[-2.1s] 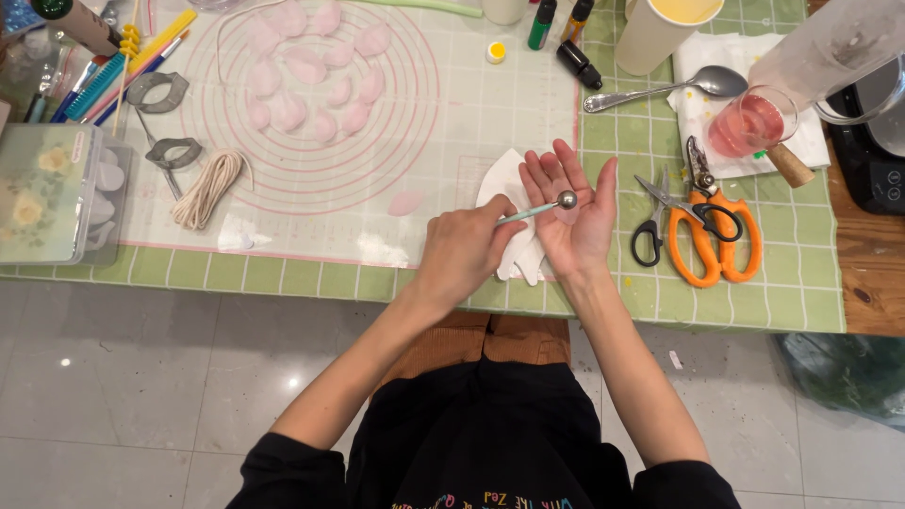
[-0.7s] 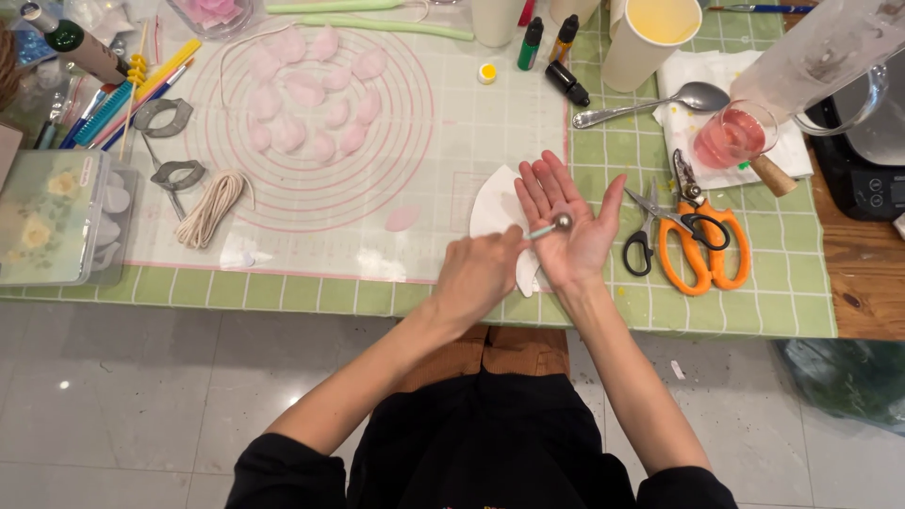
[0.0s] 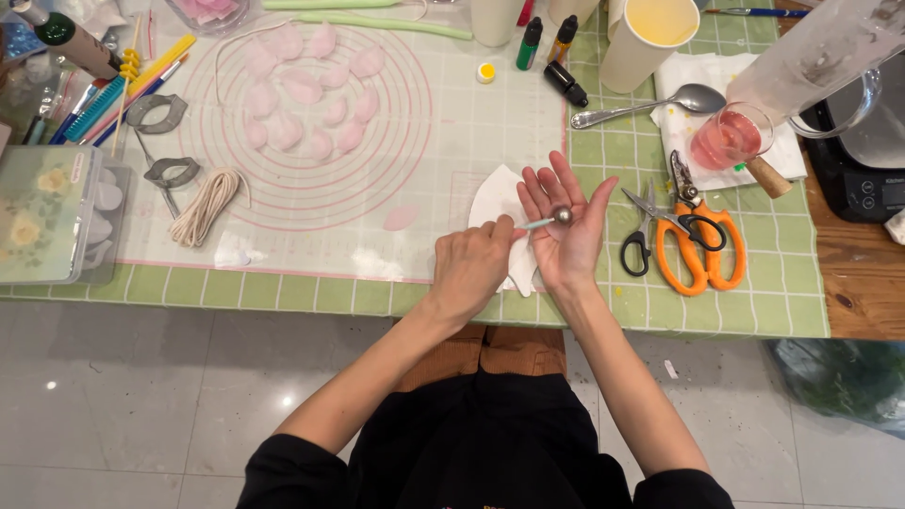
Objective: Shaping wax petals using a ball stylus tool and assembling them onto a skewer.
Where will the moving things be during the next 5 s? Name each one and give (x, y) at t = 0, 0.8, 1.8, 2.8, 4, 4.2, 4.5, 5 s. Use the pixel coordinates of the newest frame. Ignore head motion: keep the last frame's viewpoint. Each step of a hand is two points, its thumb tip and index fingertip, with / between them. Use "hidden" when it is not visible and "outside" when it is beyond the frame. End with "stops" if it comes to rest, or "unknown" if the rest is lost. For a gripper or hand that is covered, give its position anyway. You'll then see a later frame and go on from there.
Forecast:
ball stylus tool: (533, 225) (525, 217) (514, 213) (425, 234) stops
pink wax petal: (563, 222) (562, 222) (557, 221) (489, 191) (459, 207) (460, 210) (471, 185) (462, 188)
left hand: (525, 234)/(504, 241) (524, 224)/(501, 232) (507, 216)/(501, 230) (474, 174)/(464, 179) (444, 194)/(453, 179) (444, 194)/(449, 188) (434, 176)/(438, 149) (451, 193)/(440, 195)
right hand: (618, 181)/(552, 157) (615, 184)/(556, 162) (608, 177)/(544, 162) (503, 185)/(478, 189) (466, 206)/(451, 217) (462, 209)/(448, 217) (479, 180)/(464, 173) (475, 188)/(469, 180)

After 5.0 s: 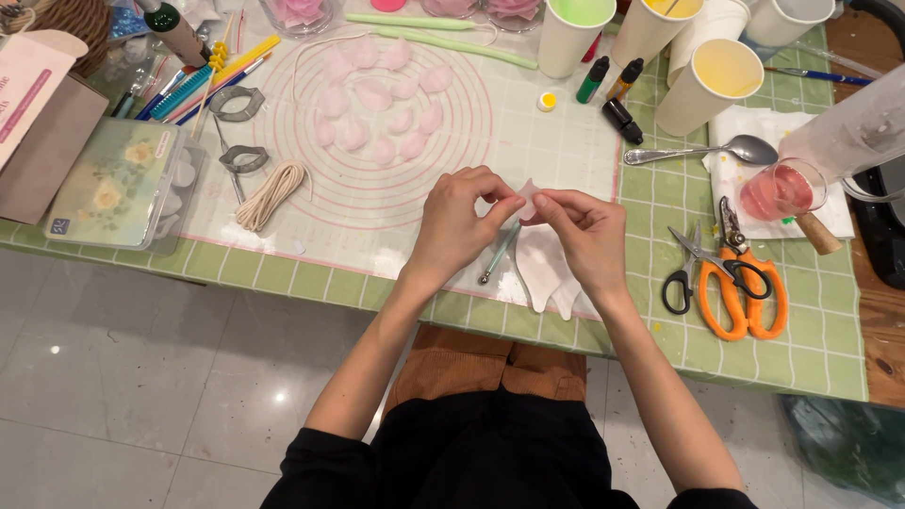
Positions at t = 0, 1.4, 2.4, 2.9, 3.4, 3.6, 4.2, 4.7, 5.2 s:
pink wax petal: (526, 201) (462, 99) stops
pink wax petal: hidden hidden (494, 229) (567, 278) (567, 280) (568, 278) hidden hidden hidden
white leaf-shaped mold half: (539, 257) (539, 257) (611, 193) (580, 210) (580, 218) (577, 225) (572, 237) (577, 223) (577, 220)
left hand: (521, 203)/(508, 204) (447, 202)/(458, 197) (499, 209)/(498, 200) (562, 263)/(567, 249) (558, 271)/(563, 264) (545, 255)/(548, 243) (521, 272)/(547, 257) (553, 293)/(560, 279) (552, 292)/(554, 281)
right hand: (541, 201)/(534, 194) (550, 310)/(560, 263) (667, 197)/(642, 196) (610, 247)/(608, 230) (608, 262)/(603, 244) (596, 284)/(589, 259) (572, 310)/(572, 282) (573, 318)/(574, 283) (569, 319)/(579, 278)

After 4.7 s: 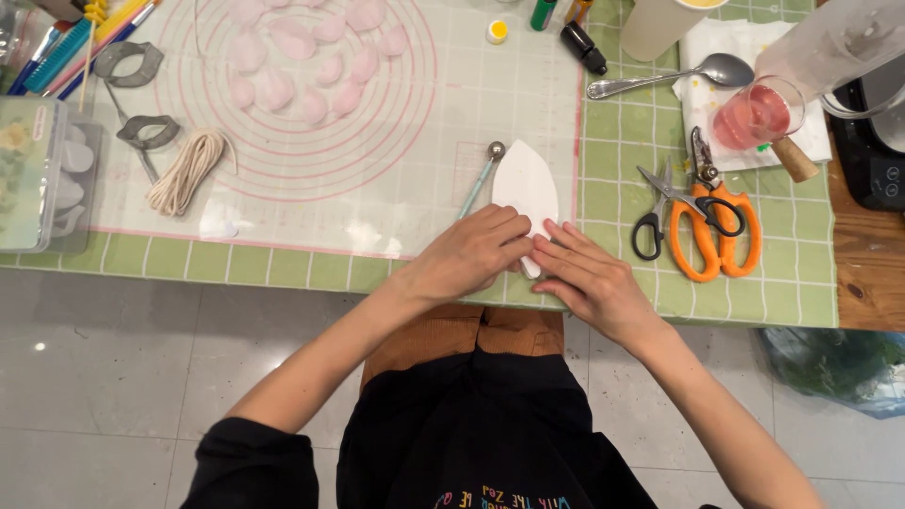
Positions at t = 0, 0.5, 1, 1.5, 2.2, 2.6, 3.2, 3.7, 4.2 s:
white leaf-shaped mold half: (505, 274) (513, 260) (521, 248) (510, 249) (513, 252) (519, 245) (521, 246) (515, 248) (503, 256)
left hand: (513, 264)/(519, 249) (512, 264)/(513, 252) (520, 267)/(534, 240) (510, 240)/(523, 237) (522, 241)/(535, 233) (544, 245)/(538, 230) (516, 238)/(524, 227) (517, 245)/(524, 222) (503, 230)/(517, 225)
right hand: (537, 288)/(535, 251) (532, 290)/(539, 247) (547, 256)/(549, 227) (551, 244)/(543, 228) (546, 239)/(546, 224) (544, 240)/(548, 223) (551, 236)/(551, 221) (556, 243)/(551, 223) (560, 246)/(553, 209)

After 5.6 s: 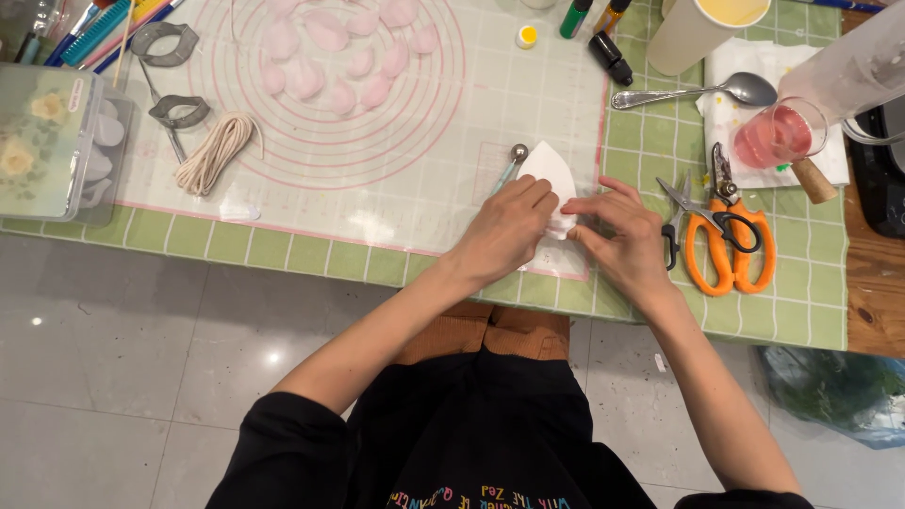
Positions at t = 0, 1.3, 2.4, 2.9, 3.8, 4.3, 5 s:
white leaf-shaped mold half: (550, 181) (558, 177) (566, 192) (572, 208) (569, 185) (574, 180) (577, 192)
white leaf-shaped mold half: (557, 235) hidden (563, 242) (560, 256) (557, 246) (563, 245) (558, 265)
left hand: (532, 227)/(546, 211) (546, 229)/(550, 210) (535, 222)/(542, 221) (534, 237)/(541, 219) (555, 219)/(560, 205) (553, 223)/(572, 196) (556, 261)/(563, 241)
right hand: (571, 228)/(570, 208) (571, 212)/(576, 204) (627, 224)/(597, 242) (574, 251)/(552, 245) (565, 261)/(550, 249) stops

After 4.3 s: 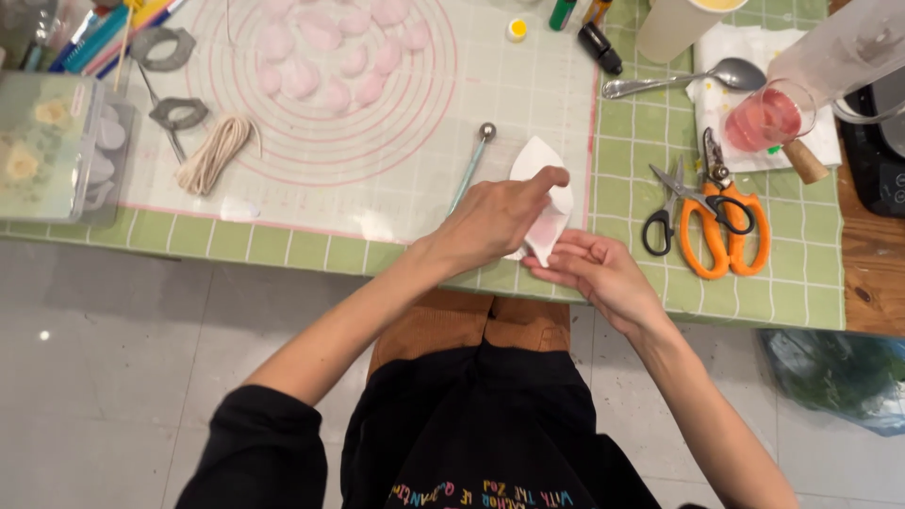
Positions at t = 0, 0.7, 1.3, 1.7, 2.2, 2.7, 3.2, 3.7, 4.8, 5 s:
ball stylus tool: (467, 175) (467, 175) (467, 175) (467, 175) (465, 161) (555, 198) (562, 190) (547, 182) (557, 190) (552, 187)
pink wax petal: (543, 226) (541, 245) (550, 206) (590, 214) (583, 182) (580, 187) stops
white leaf-shaped mold half: (540, 170) (545, 183) (584, 199) stops
white leaf-shaped mold half: (544, 238) (541, 258) (549, 256) stops
left hand: (536, 217)/(554, 190) (541, 254)/(547, 235) (516, 197)/(532, 194) (586, 264)/(589, 246) (456, 180)/(447, 178) (537, 207)/(525, 205) (543, 195)/(528, 208) (534, 186)/(525, 191) (531, 198)/(517, 196) (529, 191)/(511, 200)
right hand: (554, 257)/(538, 245) (550, 257)/(535, 241) (635, 218)/(603, 211) (679, 180)/(576, 131) (668, 140)/(576, 116) (638, 144)/(573, 123) (644, 150)/(585, 136) (650, 146)/(575, 116) (644, 147)/(576, 124) (640, 146)/(575, 125)

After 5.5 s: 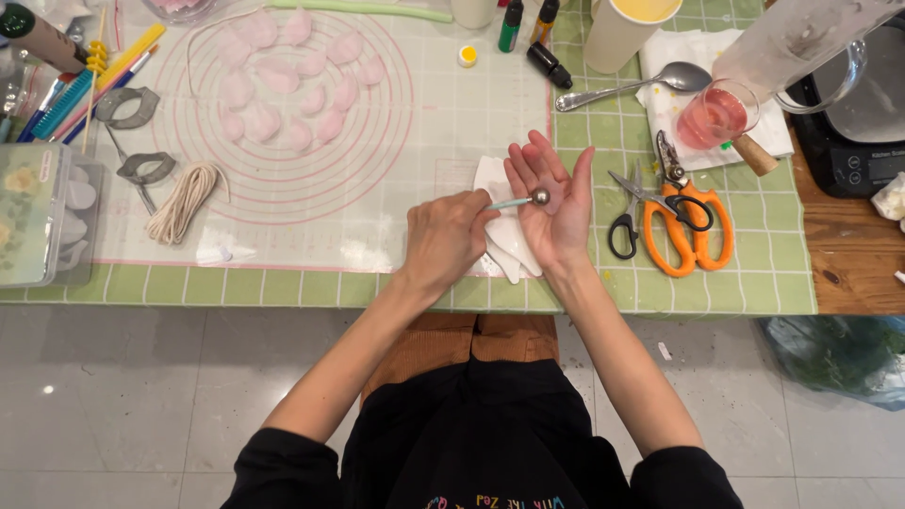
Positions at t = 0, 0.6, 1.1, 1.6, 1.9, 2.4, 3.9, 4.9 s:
ball stylus tool: (505, 204) (526, 213) (525, 219) (526, 228) (515, 206) (519, 208) (514, 235) (515, 204)
left hand: (489, 211)/(480, 217) (505, 226)/(507, 223) (494, 240)/(516, 219) (496, 253)/(511, 237) (503, 217)/(501, 221) (507, 216)/(510, 209) (499, 241)/(497, 242) (499, 212)/(501, 212)
right hand: (594, 150)/(531, 135) (609, 152)/(538, 132) (622, 153)/(531, 133) (627, 157)/(532, 133) (621, 153)/(525, 132) (623, 159)/(522, 136) (538, 180)/(531, 139) (601, 161)/(531, 138)

